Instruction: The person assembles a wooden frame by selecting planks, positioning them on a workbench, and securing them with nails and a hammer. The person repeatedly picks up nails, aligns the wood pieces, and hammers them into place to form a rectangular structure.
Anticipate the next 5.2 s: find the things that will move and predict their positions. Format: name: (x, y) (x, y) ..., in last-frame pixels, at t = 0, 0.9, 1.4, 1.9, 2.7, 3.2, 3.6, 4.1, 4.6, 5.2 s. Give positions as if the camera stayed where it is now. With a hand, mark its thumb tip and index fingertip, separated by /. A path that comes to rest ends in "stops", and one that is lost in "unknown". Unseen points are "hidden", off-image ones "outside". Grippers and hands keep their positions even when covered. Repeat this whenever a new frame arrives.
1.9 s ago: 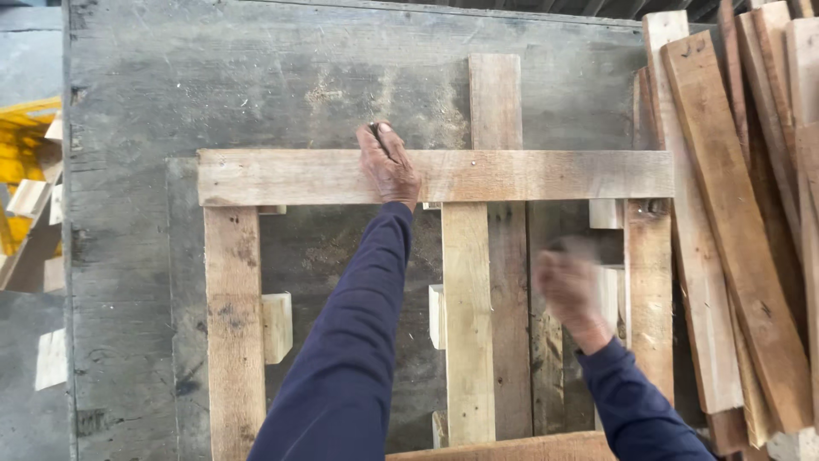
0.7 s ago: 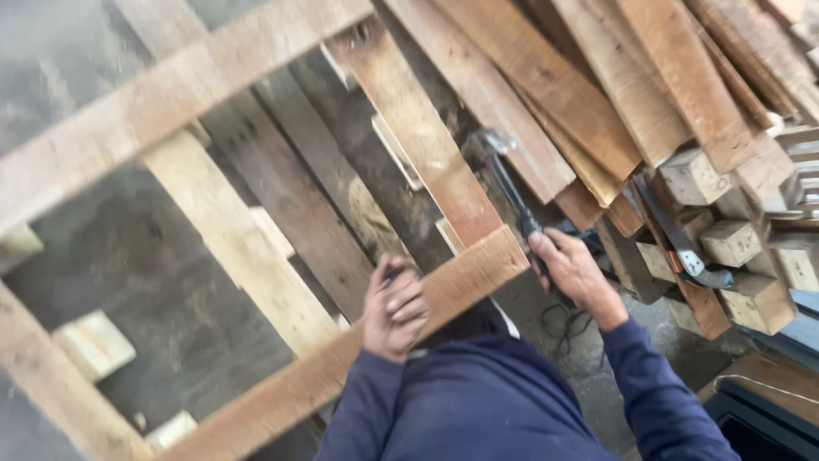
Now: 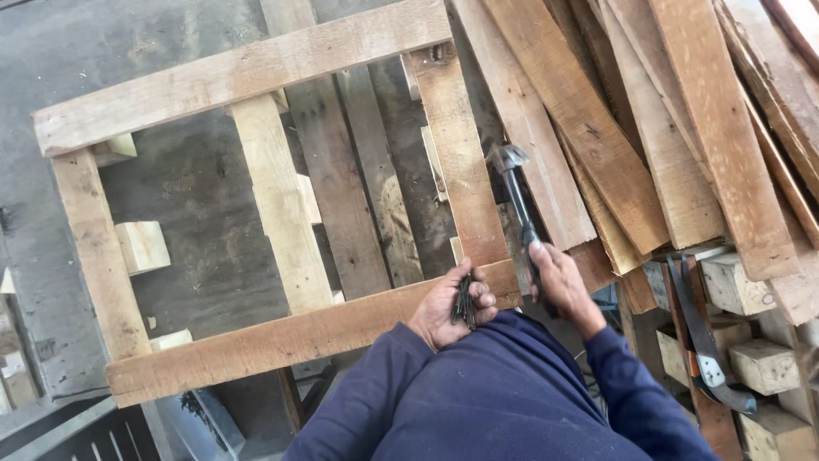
claw hammer with black handle: (522, 211) (390, 331) (229, 378) (203, 337) hidden hidden hidden hidden hidden hidden
bunch of dark nails: (463, 302) hidden hidden hidden (229, 394) hidden hidden hidden hidden hidden
pale wooden plank: (518, 109) (518, 109) (518, 109) (518, 109) (518, 109) (518, 123) (478, 136) (317, 132) (283, 220) (293, 263)
orange-brown wooden plank: (576, 102) (576, 102) (576, 102) (576, 102) (576, 102) (576, 102) (576, 102) (568, 70) (557, 101) (486, 139)
left hand: (464, 258)/(474, 271) (337, 352)/(351, 343) (241, 383)/(242, 387) (202, 348)/(203, 355) (217, 374)/(220, 360) (519, 233)/(520, 209) (496, 176)/(481, 162) (272, 241)/(263, 212) (298, 259)/(245, 212) (374, 254)/(342, 193)
right hand: (529, 239)/(522, 254) (449, 349)/(444, 318) (256, 450)/(260, 423) (289, 420)/(300, 404) (222, 395)/(206, 376) (526, 232)/(548, 192) (557, 204)/(554, 200) (555, 162)/(595, 123) (584, 171)/(596, 154) (543, 196)/(544, 202)

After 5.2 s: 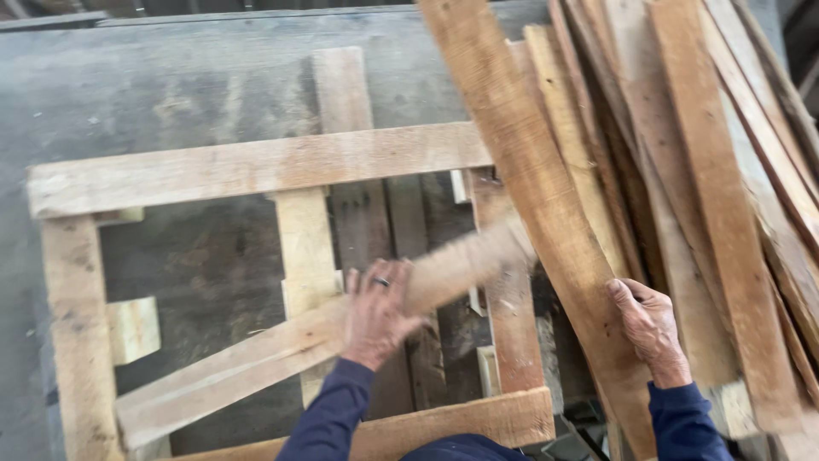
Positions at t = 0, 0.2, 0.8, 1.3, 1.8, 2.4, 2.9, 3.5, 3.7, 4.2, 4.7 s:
bunch of dark nails: hidden hidden hidden (396, 310) (417, 303) (424, 303) (438, 312) (414, 322) (410, 322) (409, 313) (420, 309)
pale wooden plank: (333, 329) (350, 351) (352, 334) (323, 351) (353, 344) (380, 338) (398, 350) (347, 368) (337, 366) (341, 352) (342, 343)
orange-brown wooden plank: (550, 218) (449, 196) (363, 231) (333, 250) (353, 248) (372, 210) (364, 206) (350, 218) (335, 219) (341, 214) (352, 248)
left hand: (432, 328)/(405, 259) (442, 365)/(419, 306) (396, 314)/(389, 302) (427, 366)/(403, 304) (404, 288)/(388, 239) (376, 208)/(374, 192) (399, 213)/(387, 177) (384, 222)/(367, 188) (377, 223)/(363, 188) (378, 223)/(368, 195) (380, 273)/(367, 211)
right hand: (610, 283)/(605, 287) (553, 245)/(555, 244) (373, 271)/(365, 235) (398, 310)/(395, 298) (411, 295)/(415, 291) (410, 295)/(419, 294) (426, 305)/(434, 305) (406, 314)/(414, 313) (402, 317)/(407, 318) (400, 306)/(407, 310) (390, 296)/(402, 302)

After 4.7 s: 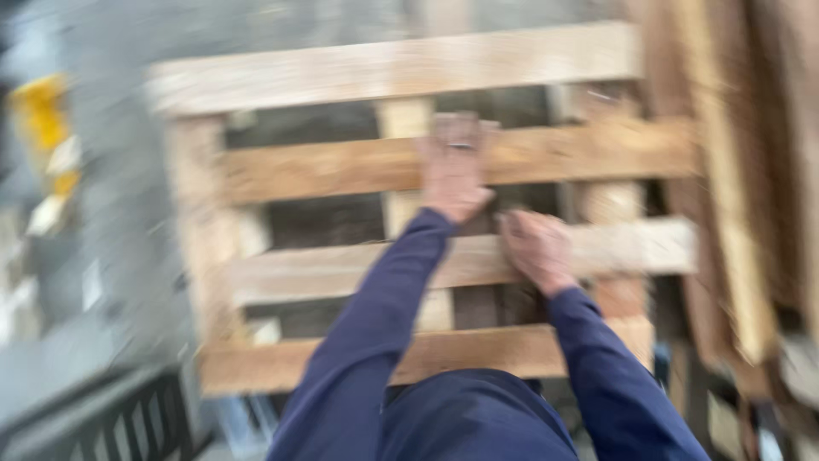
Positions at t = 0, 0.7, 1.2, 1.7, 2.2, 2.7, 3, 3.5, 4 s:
pale wooden plank: (461, 260) (499, 273) (491, 270) (487, 275) (471, 271) (489, 264) (450, 227) (436, 219) (451, 206)
orange-brown wooden plank: (461, 160) (509, 163) (458, 140) (455, 146) (426, 143) (426, 143) (426, 143) (426, 143) (424, 132)
left hand: (490, 190)/(487, 117) (530, 198)/(552, 139) (481, 186)/(491, 118) (466, 185)/(476, 129) (508, 293)/(513, 226) (577, 292)/(607, 240) (535, 251)/(564, 200) (541, 239)/(543, 176) (491, 165)/(510, 103)
right hand: (503, 216)/(515, 224) (537, 225)/(543, 227) (532, 225)/(539, 228) (530, 231)/(537, 232) (542, 227)/(546, 221) (718, 254)/(722, 249) (686, 212)/(686, 206) (657, 207)/(657, 199) (652, 127)/(657, 123)

